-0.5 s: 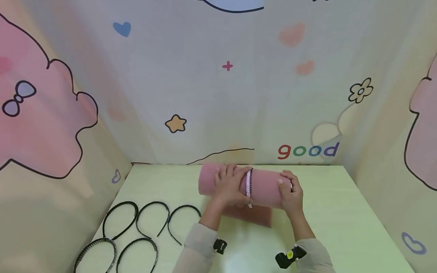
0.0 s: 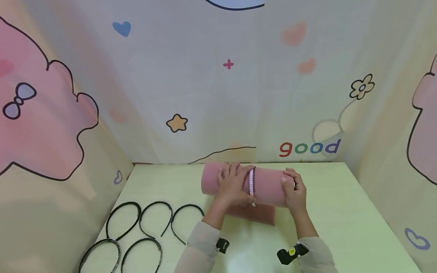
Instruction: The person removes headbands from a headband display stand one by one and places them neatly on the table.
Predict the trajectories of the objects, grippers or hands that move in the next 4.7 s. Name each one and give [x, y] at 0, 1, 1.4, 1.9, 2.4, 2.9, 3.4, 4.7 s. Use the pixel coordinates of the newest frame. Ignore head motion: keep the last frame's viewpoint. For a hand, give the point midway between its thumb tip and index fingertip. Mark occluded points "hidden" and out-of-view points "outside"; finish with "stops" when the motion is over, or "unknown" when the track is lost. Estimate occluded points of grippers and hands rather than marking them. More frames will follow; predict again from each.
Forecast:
lilac headband with black teeth: [252, 184] [250, 183] [242, 181] [240, 181] [234, 181] [233, 181] [231, 181] [228, 181]
left hand: [254, 179] [252, 177] [245, 177] [243, 177] [238, 176] stops

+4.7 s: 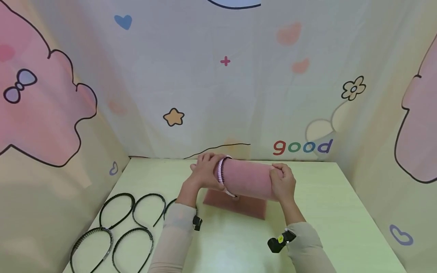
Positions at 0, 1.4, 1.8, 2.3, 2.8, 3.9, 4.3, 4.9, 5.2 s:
lilac headband with black teeth: [221, 174] [212, 172] [209, 171] [209, 172] [211, 172] [201, 171] [201, 170] [199, 170] [195, 170]
left hand: [228, 169] [219, 169] [215, 169] [215, 169] [216, 168] [210, 167] stops

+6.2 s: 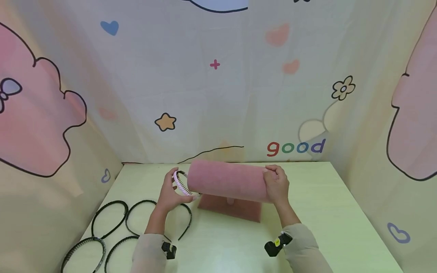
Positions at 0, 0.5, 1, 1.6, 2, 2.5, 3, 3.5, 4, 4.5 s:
lilac headband with black teeth: [180, 184] [183, 192] [183, 198] [186, 210] [183, 215] [181, 226] [176, 229] [171, 236] [169, 245] [170, 243]
left hand: [192, 178] [189, 183] [187, 191] [189, 202] [187, 206] [187, 217] [184, 220] [179, 228] [178, 238] [177, 234]

